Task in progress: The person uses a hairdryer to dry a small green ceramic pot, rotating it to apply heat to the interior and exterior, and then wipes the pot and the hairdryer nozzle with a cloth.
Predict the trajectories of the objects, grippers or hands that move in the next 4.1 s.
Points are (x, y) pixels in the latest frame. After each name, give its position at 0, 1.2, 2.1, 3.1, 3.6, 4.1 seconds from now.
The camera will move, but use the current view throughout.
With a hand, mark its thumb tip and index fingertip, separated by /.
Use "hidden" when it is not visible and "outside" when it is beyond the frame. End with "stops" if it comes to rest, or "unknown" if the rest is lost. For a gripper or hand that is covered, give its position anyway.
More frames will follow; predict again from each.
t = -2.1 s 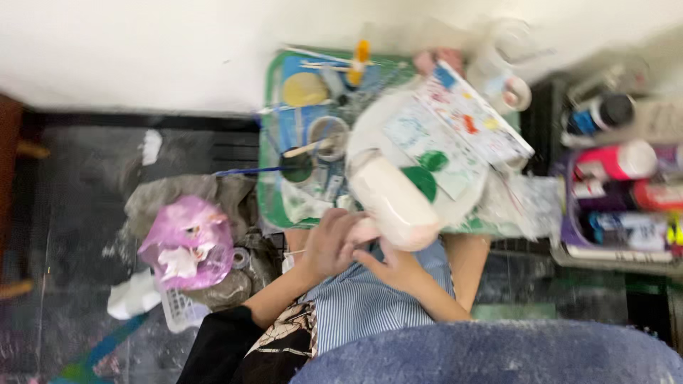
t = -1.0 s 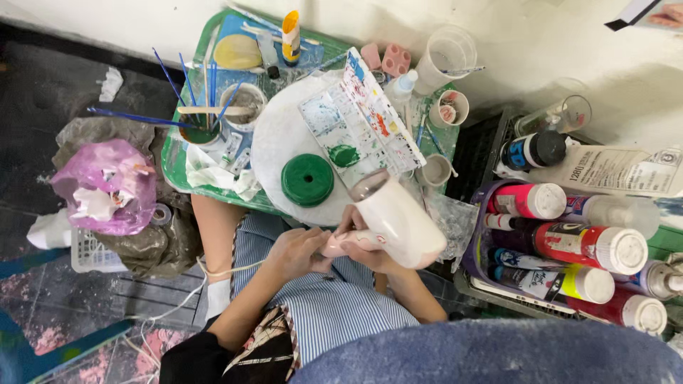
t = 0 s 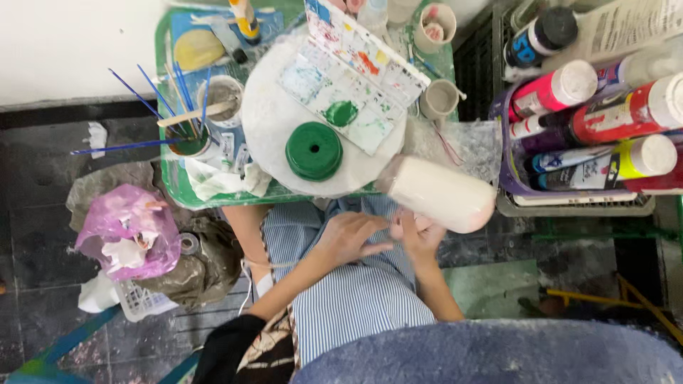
white and pink hairdryer: (435, 196) (418, 208) (431, 164) (420, 147) (409, 158) (399, 159)
small green ceramic pot: (314, 151) (314, 151) (314, 151) (304, 140) (309, 136) (302, 137)
white folding paint palette: (353, 77) (358, 82) (329, 78) stops
left hand: (388, 247)/(381, 225) (305, 47)/(326, 33) (291, 169)/(281, 138) (327, 175)/(290, 119) (333, 171)/(319, 106) (319, 173)/(286, 110)
right hand: (406, 210)/(402, 210) (407, 224)/(413, 210) (412, 182)/(421, 161) (406, 170)/(415, 153) (403, 178)/(412, 155) (391, 178)/(401, 152)

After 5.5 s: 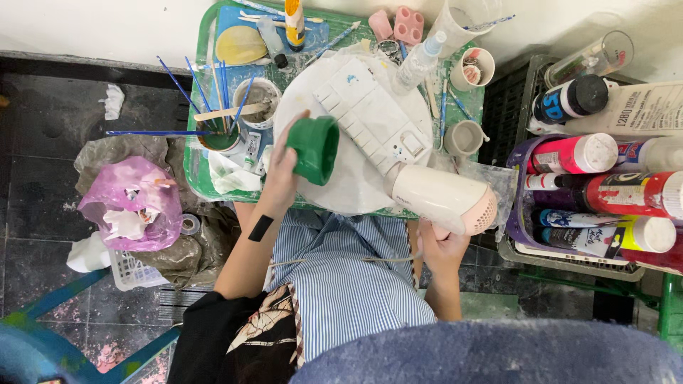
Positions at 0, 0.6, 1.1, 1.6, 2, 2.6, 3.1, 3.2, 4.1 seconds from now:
white and pink hairdryer: (442, 198) (411, 196) (433, 184) (427, 193) (408, 196) (431, 191) (433, 183) (427, 181) (453, 180)
small green ceramic pot: (313, 149) (314, 149) (318, 142) (327, 143) (325, 157) (324, 172) (328, 170) (330, 170) (329, 150)
left hand: (291, 148)/(301, 116) (269, 141)/(314, 137) (283, 139)/(317, 135) (294, 146)/(312, 124) (287, 148)/(322, 144) (288, 145)/(333, 142) (294, 146)/(333, 139) (293, 148)/(331, 140) (295, 147)/(313, 127)
right hand: (425, 217)/(431, 209) (401, 212)/(414, 192) (412, 208)/(416, 200) (410, 213)/(415, 202) (403, 216)/(410, 204) (411, 210)/(407, 207) (415, 204)/(413, 202) (410, 204)/(408, 196) (438, 203)/(445, 192)

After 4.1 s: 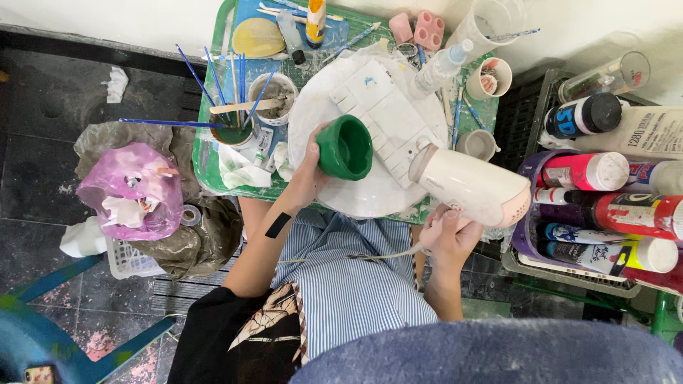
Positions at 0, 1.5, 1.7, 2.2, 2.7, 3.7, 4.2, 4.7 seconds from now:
white and pink hairdryer: (470, 187) (438, 205) (429, 200) (422, 192) (408, 234) (443, 219) (426, 214) (438, 197)
small green ceramic pot: (345, 148) (337, 164) (342, 167) (341, 165) (344, 172) (340, 174) (330, 143) (341, 149)
left hand: (312, 142)/(331, 123) (302, 140)/(339, 135) (308, 140)/(346, 135) (307, 145)/(344, 132) (302, 146)/(349, 137) (305, 145)/(350, 141) (293, 134)/(325, 138) (306, 139)/(327, 125)
right hand: (452, 209)/(460, 199) (424, 215)/(421, 207) (417, 219)/(429, 196) (409, 209)/(417, 190) (412, 241)/(416, 224) (430, 231)/(431, 214) (415, 232)/(431, 210) (421, 219)/(414, 214)

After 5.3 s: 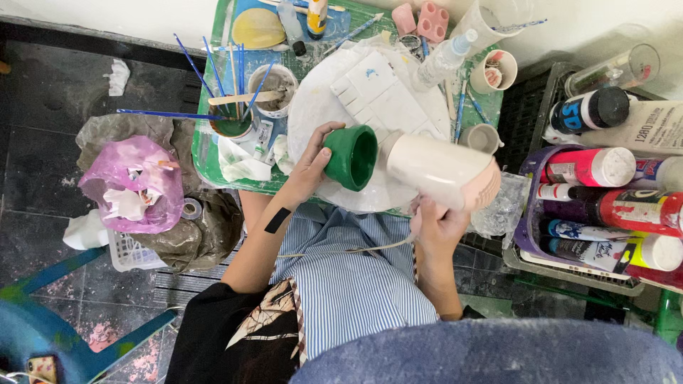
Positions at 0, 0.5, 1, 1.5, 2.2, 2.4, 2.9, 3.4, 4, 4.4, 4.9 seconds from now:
white and pink hairdryer: (441, 173) (432, 176) (459, 188) (452, 178) (451, 176) (446, 180) (437, 186) (437, 181) (417, 171) (399, 179) (431, 174)
small green ceramic pot: (350, 157) (344, 157) (334, 146) (319, 144) (325, 147) (329, 149) (331, 151) (334, 156) (337, 159) (334, 160) (342, 161)
left hand: (329, 150)/(340, 127) (311, 145)/(335, 127) (296, 135)/(325, 130) (292, 135)/(334, 136) (294, 135)/(333, 136) (294, 134)/(329, 133) (296, 134)/(332, 137) (299, 135)/(334, 135) (304, 135)/(336, 128) (306, 134)/(339, 127) (310, 137)/(342, 131)
right hand: (427, 194)/(430, 183) (424, 201)/(425, 193) (443, 210)/(445, 194) (454, 203)/(437, 191) (452, 199)/(427, 193) (440, 203)/(433, 194) (426, 209)/(429, 190) (428, 203)/(429, 185) (411, 194)/(413, 177) (393, 207)/(403, 181) (418, 199)/(438, 169)

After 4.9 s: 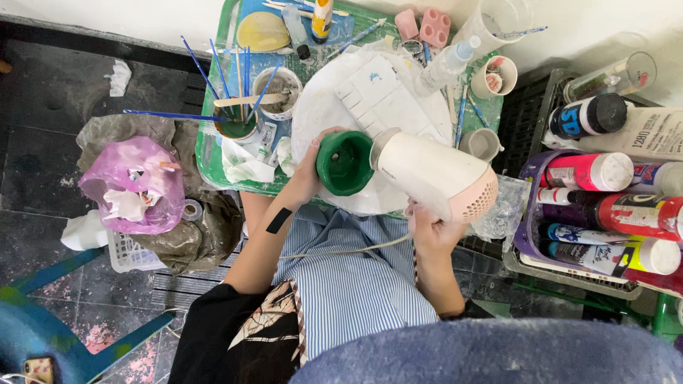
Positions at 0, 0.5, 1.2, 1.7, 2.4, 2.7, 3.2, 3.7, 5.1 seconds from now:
white and pink hairdryer: (434, 176) (390, 222) (435, 172) (421, 190) (416, 188) (424, 194) (438, 179) (378, 214) (448, 212)
small green ceramic pot: (346, 162) (345, 161) (347, 166) (343, 164) (342, 166) (340, 164) (341, 163) (343, 159) (343, 135)
left hand: (315, 138)/(346, 132) (314, 137)/(345, 132) (318, 140)/(349, 135) (313, 139)/(344, 133) (312, 139)/(344, 134) (308, 138)/(341, 132) (308, 137)/(342, 131) (311, 136)/(342, 130) (355, 168)/(310, 127)
right hand: (421, 201)/(442, 171) (391, 239)/(411, 203) (426, 195)/(439, 170) (419, 212)/(431, 194) (411, 208)/(425, 191) (421, 215)/(431, 203) (429, 202)/(430, 193) (386, 231)/(396, 209) (428, 225)/(451, 200)

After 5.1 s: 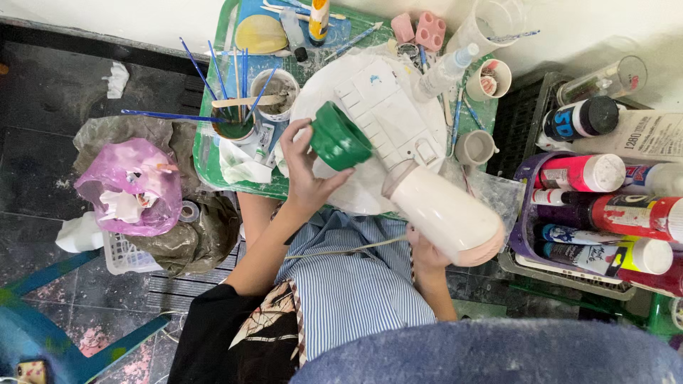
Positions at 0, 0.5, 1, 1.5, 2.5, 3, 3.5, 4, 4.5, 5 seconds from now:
white and pink hairdryer: (444, 213) (422, 217) (443, 209) (444, 212) (430, 205) (442, 207) (447, 206) (443, 201) (426, 196) (389, 224)
small green ceramic pot: (340, 137) (355, 130) (355, 128) (349, 129) (353, 125) (354, 135) (340, 159) (342, 164) stops
left hand: (352, 170)/(308, 128) (357, 159)/(337, 142) (353, 154)/(350, 139) (356, 159)/(323, 129) (321, 125)/(363, 139) (322, 132)/(360, 133) (315, 133)/(349, 139) (313, 141)/(348, 136) stops
right hand: (424, 226)/(447, 202) (420, 225)/(440, 200) (427, 222)/(452, 200) (450, 229)/(453, 201) (415, 219)/(444, 199) (431, 224)/(453, 201) (436, 227)/(443, 205) (433, 221)/(441, 202) (419, 217)/(447, 184) (398, 232)/(422, 199)

